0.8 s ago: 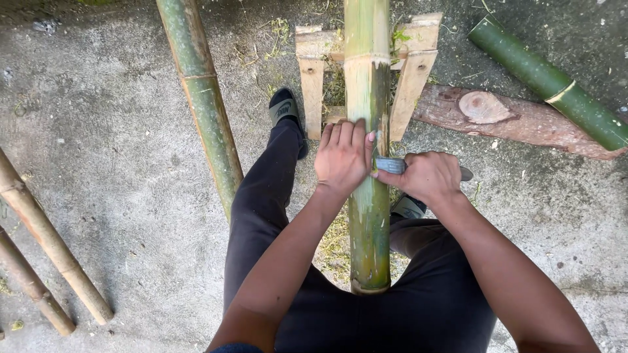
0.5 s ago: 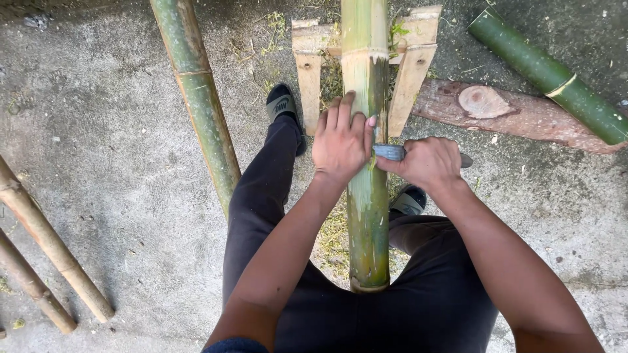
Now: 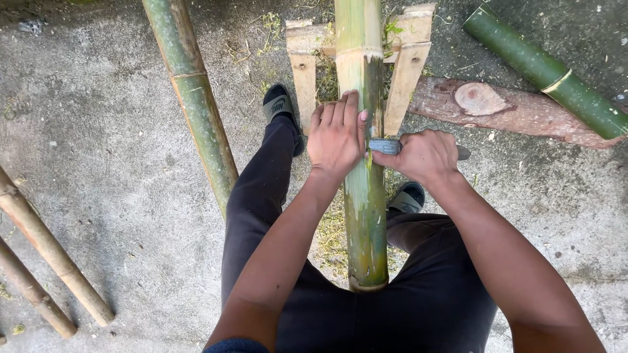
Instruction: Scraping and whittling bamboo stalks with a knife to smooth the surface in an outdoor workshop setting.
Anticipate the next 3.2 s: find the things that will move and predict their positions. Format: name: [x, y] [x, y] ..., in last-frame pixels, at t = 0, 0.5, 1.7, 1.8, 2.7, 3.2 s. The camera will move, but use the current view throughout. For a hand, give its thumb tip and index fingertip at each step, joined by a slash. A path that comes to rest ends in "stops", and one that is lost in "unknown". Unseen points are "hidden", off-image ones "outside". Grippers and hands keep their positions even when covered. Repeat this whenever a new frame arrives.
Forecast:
knife with a gray steel blade: [398, 148] [397, 124] [397, 70] [396, 72] [392, 47] [447, 161]
left hand: [363, 114]/[353, 91] [360, 86]/[349, 59] [359, 29]/[349, 5] [358, 28]/[349, 5] [363, 3]/outside [387, 132]/[335, 101]
right hand: [371, 158]/[406, 156] [365, 137]/[408, 140] [368, 80]/[396, 75] [367, 80]/[393, 72] [364, 62]/[400, 67] [461, 146]/[441, 177]

